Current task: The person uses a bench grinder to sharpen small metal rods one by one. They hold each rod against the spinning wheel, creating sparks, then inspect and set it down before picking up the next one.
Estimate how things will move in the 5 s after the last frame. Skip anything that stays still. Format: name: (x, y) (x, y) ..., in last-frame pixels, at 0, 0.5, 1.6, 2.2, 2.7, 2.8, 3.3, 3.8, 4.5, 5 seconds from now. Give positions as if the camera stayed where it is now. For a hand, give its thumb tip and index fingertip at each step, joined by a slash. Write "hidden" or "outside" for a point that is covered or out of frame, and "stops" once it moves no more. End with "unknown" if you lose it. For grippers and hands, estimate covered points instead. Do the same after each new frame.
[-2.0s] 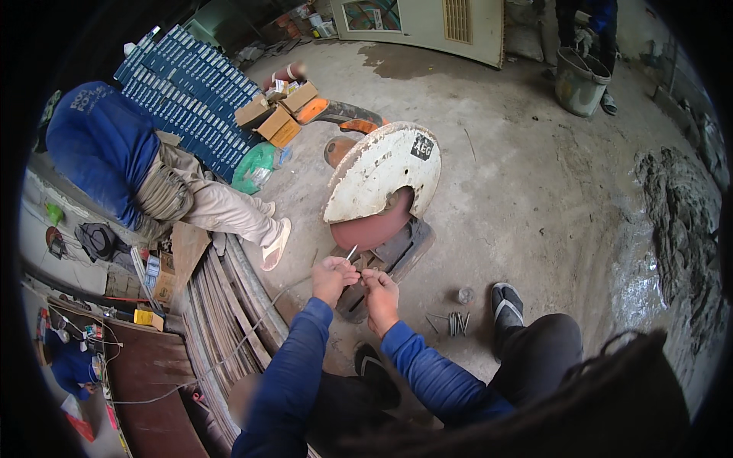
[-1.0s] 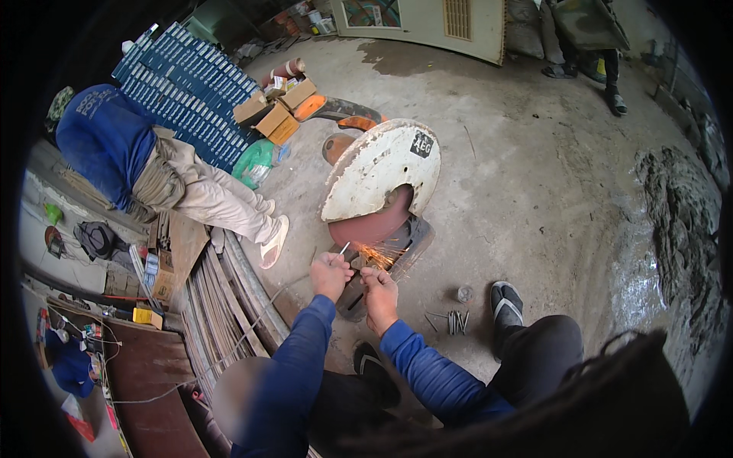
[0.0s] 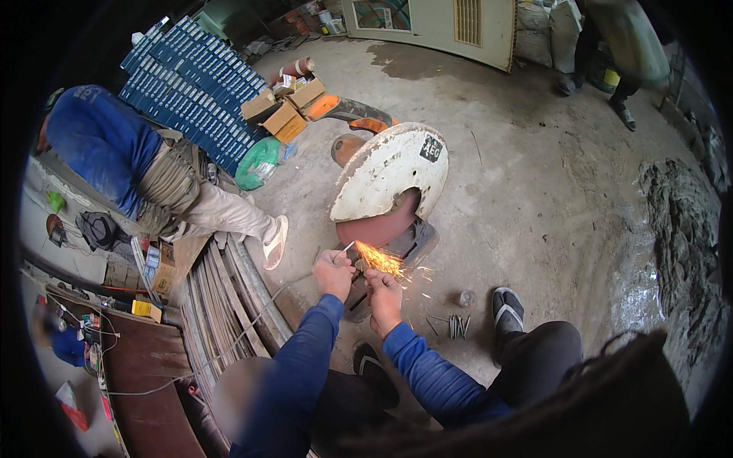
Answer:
small metal rod: (347, 248) (364, 253) (359, 251) (347, 248) (347, 249) (347, 249) (359, 250) (363, 256) (352, 249) (348, 247)
left hand: (343, 254)/(343, 256) (359, 262)/(361, 259) (353, 261)/(355, 265) (340, 256)/(342, 261) (339, 255)/(340, 260) (339, 255)/(339, 260) (350, 258)/(350, 258) (354, 262)/(352, 260) (345, 256)/(347, 261) (343, 253)/(345, 259)

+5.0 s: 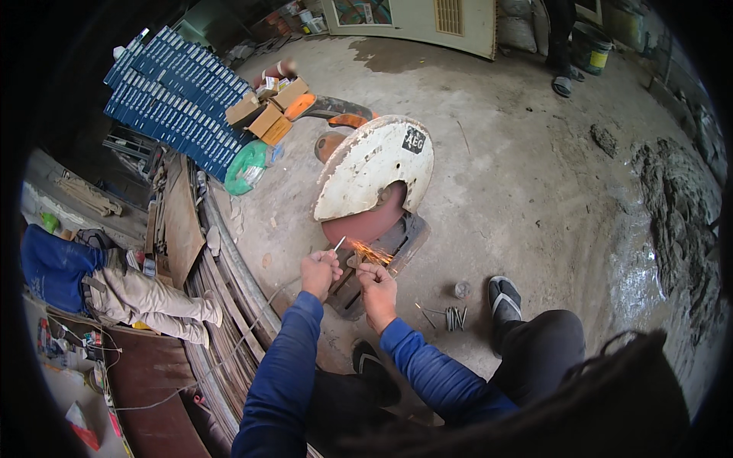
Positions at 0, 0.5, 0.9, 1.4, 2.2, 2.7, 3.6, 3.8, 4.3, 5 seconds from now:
small metal rod: (338, 245) (339, 245) (338, 245) (355, 251) (344, 249) stops
left hand: (332, 252)/(335, 258) (332, 251)/(335, 256) (331, 252)/(334, 255) (347, 257)/(349, 258) (334, 262)/(335, 257) (329, 257)/(330, 255) (329, 254)/(334, 256) stops

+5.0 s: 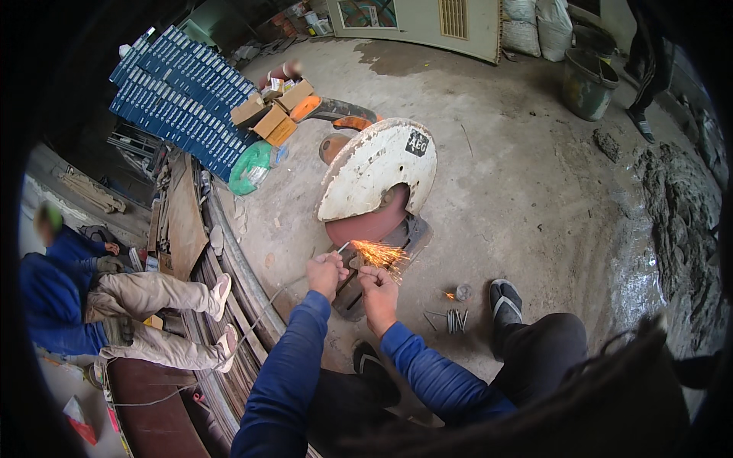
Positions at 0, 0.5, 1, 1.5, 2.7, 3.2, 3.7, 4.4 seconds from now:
small metal rod: (342, 248) (343, 247) (347, 250) (343, 249) (381, 252) (441, 262) (453, 291) hidden
left hand: (334, 252)/(340, 259) (334, 252)/(340, 256) (342, 258)/(345, 259) (338, 258)/(340, 259) (372, 265)/(384, 273) (430, 278)/(437, 277) (455, 293)/(451, 293) (425, 317)/(425, 321)
right hand: (362, 275)/(362, 269) (362, 274)/(362, 269) (361, 274)/(362, 268) (361, 276)/(362, 270) (480, 199)/(480, 184) (579, 98)/(571, 82) (538, 161)/(542, 145) (529, 181)/(532, 165)

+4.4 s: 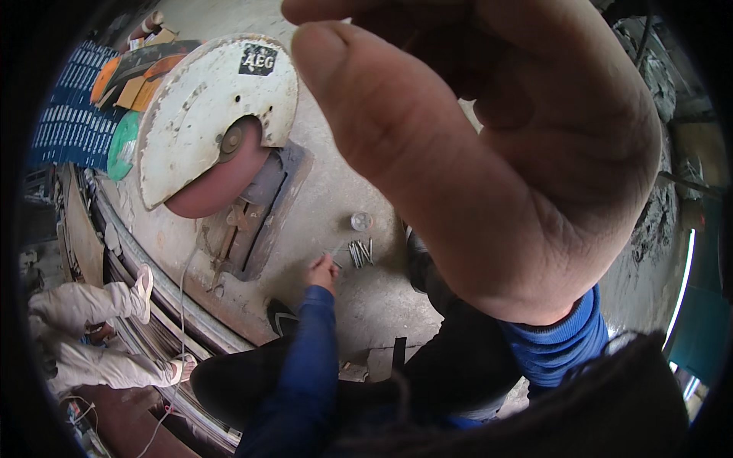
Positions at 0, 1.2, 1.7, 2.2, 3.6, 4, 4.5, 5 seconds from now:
small metal rod: (336, 263) (302, 246) (217, 216) (209, 210) (217, 205) (212, 208) stops
left hand: (328, 253)/(329, 257) (300, 257)/(301, 255) (207, 235)/(214, 235) (199, 224)/(205, 230) (206, 217)/(209, 221) (204, 224)/(211, 226) stops
right hand: (407, 73)/(411, 34) (220, 176)/(205, 164) (230, 320)/(214, 308) (286, 332)/(273, 320) (286, 334)/(272, 317) (284, 327)/(272, 317) stops

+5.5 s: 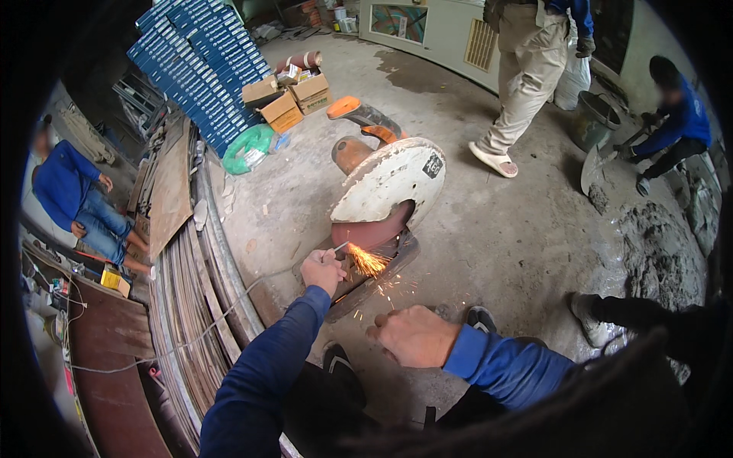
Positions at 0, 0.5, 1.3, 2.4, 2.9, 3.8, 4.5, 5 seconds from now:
small metal rod: (340, 247) (350, 256) (355, 255) (342, 250) stops
left hand: (331, 251)/(334, 258) (339, 267)/(341, 265) (345, 269)/(348, 270) (331, 257)/(332, 260) stops
right hand: (389, 346)/(383, 336) (353, 279)/(353, 283) (351, 264)/(350, 263) (335, 265)/(338, 255) (335, 266)/(335, 255) (336, 262)/(331, 255) (337, 265)/(338, 252) (337, 269)/(340, 254)

